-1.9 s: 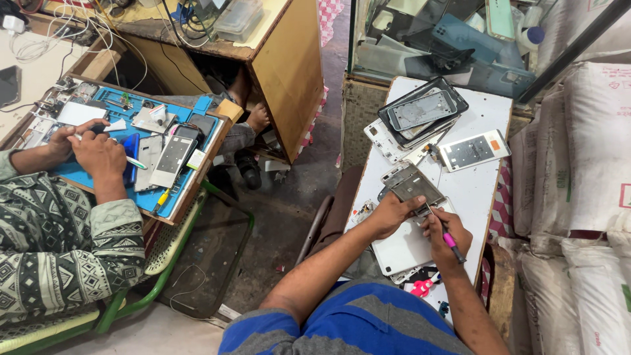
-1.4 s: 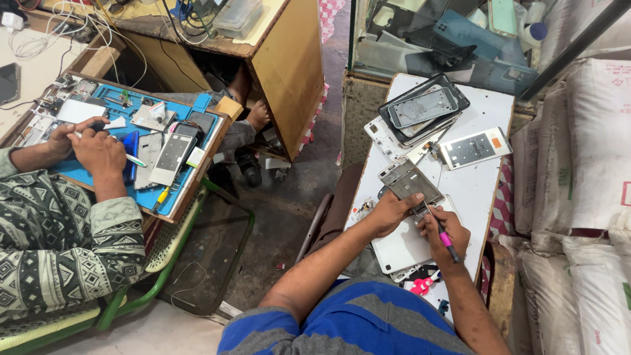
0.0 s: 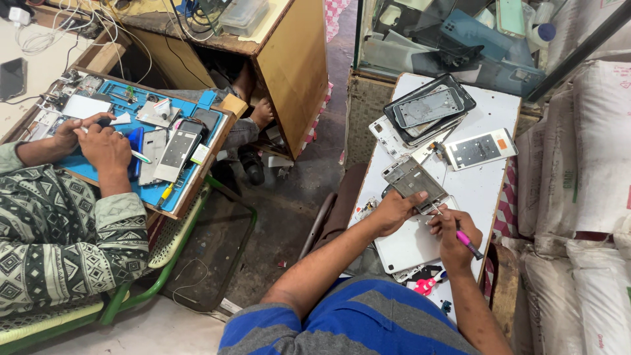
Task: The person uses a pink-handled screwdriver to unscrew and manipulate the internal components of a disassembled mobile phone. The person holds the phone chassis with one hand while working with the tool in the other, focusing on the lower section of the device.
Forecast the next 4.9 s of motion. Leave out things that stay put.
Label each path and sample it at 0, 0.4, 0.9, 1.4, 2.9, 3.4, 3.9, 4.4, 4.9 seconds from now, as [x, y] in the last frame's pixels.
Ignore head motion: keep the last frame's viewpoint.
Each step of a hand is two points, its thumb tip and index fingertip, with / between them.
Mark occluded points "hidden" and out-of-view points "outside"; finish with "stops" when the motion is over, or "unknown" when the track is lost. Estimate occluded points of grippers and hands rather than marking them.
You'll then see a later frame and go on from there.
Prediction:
pink-handled screwdriver: [462, 237] [456, 237] [463, 239] [454, 239] [456, 239] [452, 240] [454, 239] [459, 239] [449, 239]

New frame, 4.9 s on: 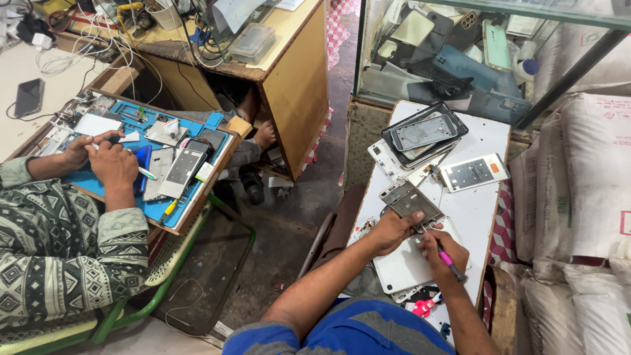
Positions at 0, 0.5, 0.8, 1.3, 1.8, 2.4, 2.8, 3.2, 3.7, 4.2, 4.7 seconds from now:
left hand: [420, 214]/[427, 212] [419, 213]/[426, 211] [418, 214]/[424, 211] [417, 213]/[423, 210] [418, 214]/[425, 211] [418, 212]/[424, 210] [417, 211]/[424, 207] [417, 211]/[422, 207] [412, 206]/[424, 200] [412, 202]/[424, 200] [416, 208]/[418, 210]

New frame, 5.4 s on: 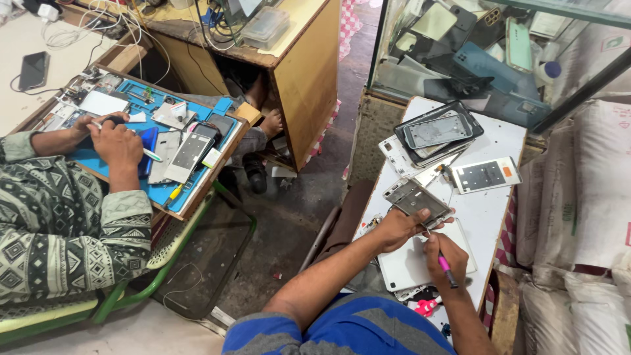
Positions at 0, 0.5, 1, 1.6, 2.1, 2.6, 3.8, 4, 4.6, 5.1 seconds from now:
gray metal phone chassis: [418, 203] [414, 199] [410, 201] [408, 197] [407, 197] [408, 196] [408, 198] [409, 198] [417, 208] [416, 208]
pink-handled screwdriver: [443, 263] [434, 260] [443, 263] [437, 263] [426, 260] [439, 265] [433, 263] [434, 261] [442, 265] [443, 272]
left hand: [427, 210]/[441, 208] [423, 207]/[433, 205] [419, 208]/[423, 208] [422, 204]/[430, 201] [419, 205]/[426, 204] [418, 203]/[428, 202] [420, 206]/[429, 205] [421, 205]/[430, 204] [427, 214]/[427, 212] [425, 217]/[431, 214]
right hand: [433, 235]/[427, 238] [427, 234]/[424, 234] [433, 236]/[425, 239] [425, 235]/[423, 236] [421, 232]/[423, 236] [429, 237]/[424, 240] [424, 235]/[424, 243] [427, 233]/[426, 241] [437, 235]/[435, 246] [432, 243]/[426, 254]

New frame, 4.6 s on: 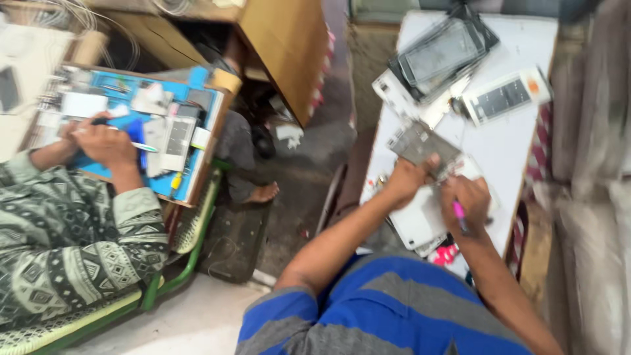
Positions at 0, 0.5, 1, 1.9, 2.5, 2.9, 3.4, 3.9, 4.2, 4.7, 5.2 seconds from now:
pink-handled screwdriver: [458, 209] [460, 215] [459, 212] [462, 215] [471, 215] [469, 214] [468, 215] [471, 214] [465, 217] [468, 216] [477, 208]
left hand: [436, 156]/[437, 153] [434, 160]/[441, 155] [435, 163]/[442, 157] [435, 164]/[446, 160] [437, 170]/[446, 164] [436, 166]/[445, 162] [437, 169]/[445, 163] [436, 167]/[441, 162] [438, 168]/[442, 163] [435, 166]/[440, 161] [441, 175]/[445, 168]
right hand: [449, 178]/[448, 190] [445, 188]/[440, 199] [449, 184]/[442, 193] [444, 187]/[439, 193] [454, 185]/[444, 190] [451, 184]/[444, 187] [445, 188]/[448, 187] [449, 186]/[450, 185] [444, 189]/[445, 188] [454, 185]/[457, 184] [464, 181]/[464, 176]

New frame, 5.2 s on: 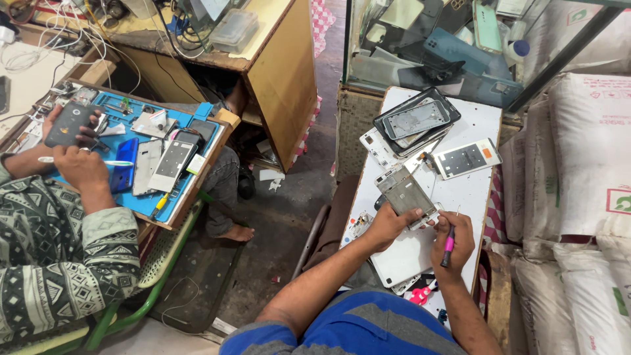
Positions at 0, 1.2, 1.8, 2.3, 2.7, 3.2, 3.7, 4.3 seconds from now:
gray metal phone chassis: [406, 196] [419, 192] [426, 191] stops
left hand: [419, 212]/[422, 207] [424, 224]/[424, 206] [421, 214]/[426, 209] [419, 211]/[425, 208] stops

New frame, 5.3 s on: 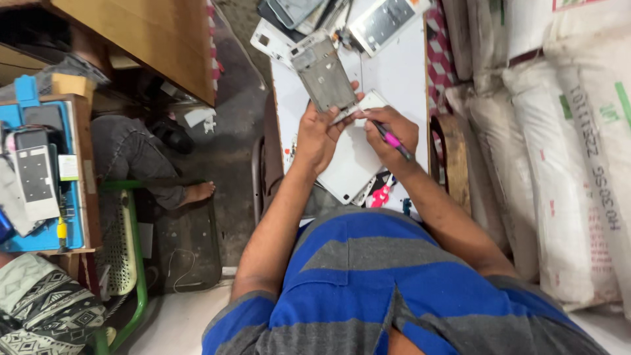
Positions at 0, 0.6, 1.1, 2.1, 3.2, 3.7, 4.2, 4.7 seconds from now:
gray metal phone chassis: [325, 77] [329, 84] [326, 80] [329, 77] [344, 86] [342, 75] [346, 90] [347, 91]
pink-handled screwdriver: [391, 140] [376, 148] [377, 143] [372, 146] [368, 149] [371, 151] [379, 156] [377, 160]
left hand: [335, 107]/[339, 83] [332, 99]/[352, 87] [330, 97]/[347, 85] [328, 95]/[349, 84] [340, 96]/[360, 82] [342, 95]/[363, 91] [344, 104]/[365, 99] [347, 108]/[366, 97]
right hand: [366, 123]/[367, 113] [352, 137]/[349, 128] [354, 129]/[353, 120] [349, 129]/[347, 123] [346, 132]/[342, 126] [350, 134]/[345, 127] [355, 142]/[352, 134] [352, 146]/[348, 137]

